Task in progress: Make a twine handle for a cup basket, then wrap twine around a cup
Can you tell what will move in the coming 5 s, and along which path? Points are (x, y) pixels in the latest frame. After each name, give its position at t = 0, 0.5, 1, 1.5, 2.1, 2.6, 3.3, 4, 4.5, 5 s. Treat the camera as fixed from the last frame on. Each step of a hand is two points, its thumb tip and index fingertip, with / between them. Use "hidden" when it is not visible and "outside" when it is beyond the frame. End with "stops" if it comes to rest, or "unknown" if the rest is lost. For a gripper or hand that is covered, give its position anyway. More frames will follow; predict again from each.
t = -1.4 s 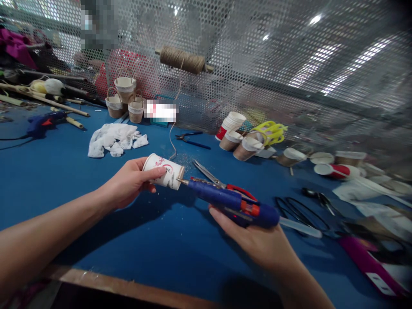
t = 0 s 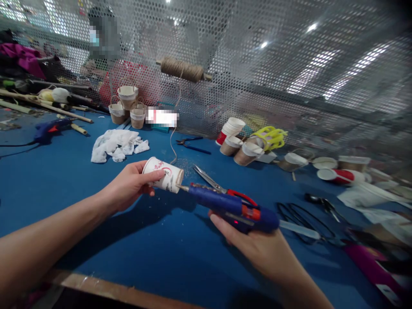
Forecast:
white printed paper cup: (164, 175) (164, 174) (164, 174) (164, 176) (164, 176) (162, 172) (177, 187) (182, 189) (179, 195) (176, 196)
blue hot glue gun: (233, 208) (221, 210) (225, 210) (232, 202) (224, 208) (224, 205) (240, 181) (227, 182) (224, 181) (220, 184)
jute twine strand: (171, 141) (171, 141) (171, 141) (171, 141) (171, 141) (171, 141) (171, 141) (171, 141) (176, 150) (174, 152)
left hand: (168, 172)/(168, 171) (168, 173)/(167, 172) (167, 171)/(167, 170) (168, 171)/(169, 171) (169, 173)/(170, 174) (165, 167)/(165, 168) (178, 202)/(181, 191) (183, 192)/(176, 179) (185, 194)/(181, 186) (187, 197)/(178, 188)
right hand: (212, 218)/(207, 212) (209, 216)/(205, 211) (209, 221)/(206, 217) (212, 213)/(212, 218) (208, 216)/(208, 209) (207, 216)/(208, 219) (219, 189)/(218, 188) (203, 197)/(205, 191) (207, 188)/(199, 189) (202, 195)/(195, 189)

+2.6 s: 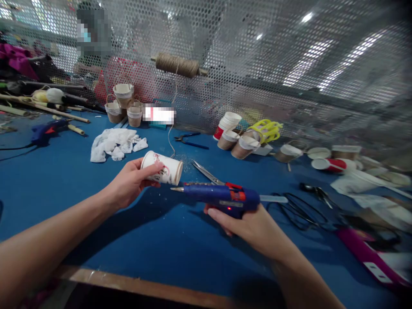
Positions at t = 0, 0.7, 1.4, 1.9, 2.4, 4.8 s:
white printed paper cup: (162, 168) (177, 182) (183, 184) (180, 189) (177, 191) (163, 178)
blue hot glue gun: (223, 197) (238, 173) (225, 175) (223, 174) (219, 177) (223, 198)
jute twine strand: (169, 139) (169, 139) (169, 139) (175, 146) (172, 148) (171, 147)
left hand: (165, 163)/(165, 164) (179, 196)/(182, 185) (184, 187)/(176, 174) (186, 189)/(181, 182) (187, 191)/(178, 183) (173, 173)/(166, 172)
right hand: (207, 209)/(208, 211) (218, 182)/(217, 181) (203, 191)/(204, 184) (207, 181)/(198, 183) (202, 188)/(195, 183) (212, 213)/(207, 209)

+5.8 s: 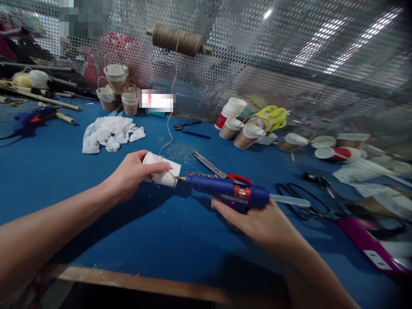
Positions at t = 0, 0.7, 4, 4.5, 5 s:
blue hot glue gun: (230, 191) (235, 178) (234, 191) (234, 189) (237, 186)
jute twine strand: (171, 136) (163, 132) stops
right hand: (215, 199)/(216, 206) (218, 191)/(222, 207) (215, 200)/(217, 204) (214, 200)/(217, 205) (215, 196)/(219, 206)

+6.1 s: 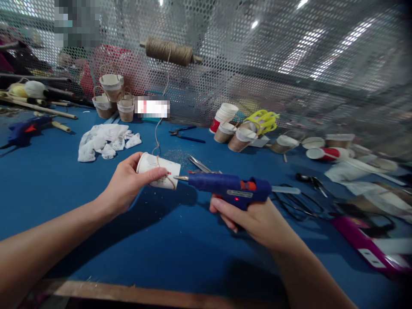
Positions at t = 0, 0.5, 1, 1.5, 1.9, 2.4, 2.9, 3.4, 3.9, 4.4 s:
white printed paper cup: (159, 171) (159, 171) (161, 173) (160, 171) (160, 171) (161, 172) (154, 165) (158, 169) (168, 182) (169, 189)
blue hot glue gun: (232, 187) (232, 185) (235, 179) (235, 178) (233, 182) (232, 176) (233, 154) (218, 159) (227, 166) (227, 166)
jute twine strand: (156, 137) (156, 138) (156, 136) (156, 135) (156, 135) (155, 135) (151, 133) (150, 132) (162, 143) (209, 138)
left hand: (168, 170)/(159, 163) (168, 171)/(159, 163) (169, 172)/(159, 162) (169, 172)/(160, 161) (169, 173)/(160, 161) (168, 173)/(160, 162) (163, 164)/(154, 157) (167, 171)/(157, 163) (173, 199)/(169, 189) (179, 191)/(169, 179)
right hand: (210, 197)/(213, 207) (212, 196)/(214, 207) (215, 190)/(216, 205) (215, 190)/(215, 203) (213, 192)/(213, 205) (213, 185)/(213, 198) (221, 155)/(225, 166) (217, 154)/(220, 157) (169, 155)/(159, 164) (216, 151)/(207, 154)

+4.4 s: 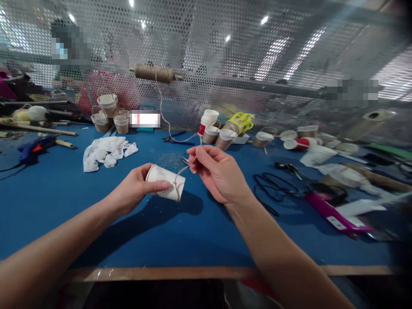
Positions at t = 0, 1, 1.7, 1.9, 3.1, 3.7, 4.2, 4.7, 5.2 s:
white printed paper cup: (166, 183) (167, 188) (166, 183) (163, 180) (162, 182) (163, 181) (162, 181) (156, 173) (157, 174)
jute twine strand: (190, 139) (188, 146) (175, 153) (169, 157) (169, 155) (171, 154) (168, 156) (158, 151) (159, 152)
left hand: (173, 182)/(165, 175) (173, 189)/(167, 180) (171, 185)/(164, 175) (169, 183)/(161, 173) (170, 182)/(161, 176) (170, 182)/(162, 174) (170, 182)/(162, 173) (163, 170)/(156, 167) (166, 172)/(155, 168)
right hand: (195, 148)/(190, 151) (191, 149)/(190, 157) (180, 158)/(179, 168) (183, 154)/(175, 168) (178, 172)/(180, 175) (178, 169)/(180, 172) (177, 171)/(179, 173) (177, 171)/(176, 176) (174, 179)/(174, 181)

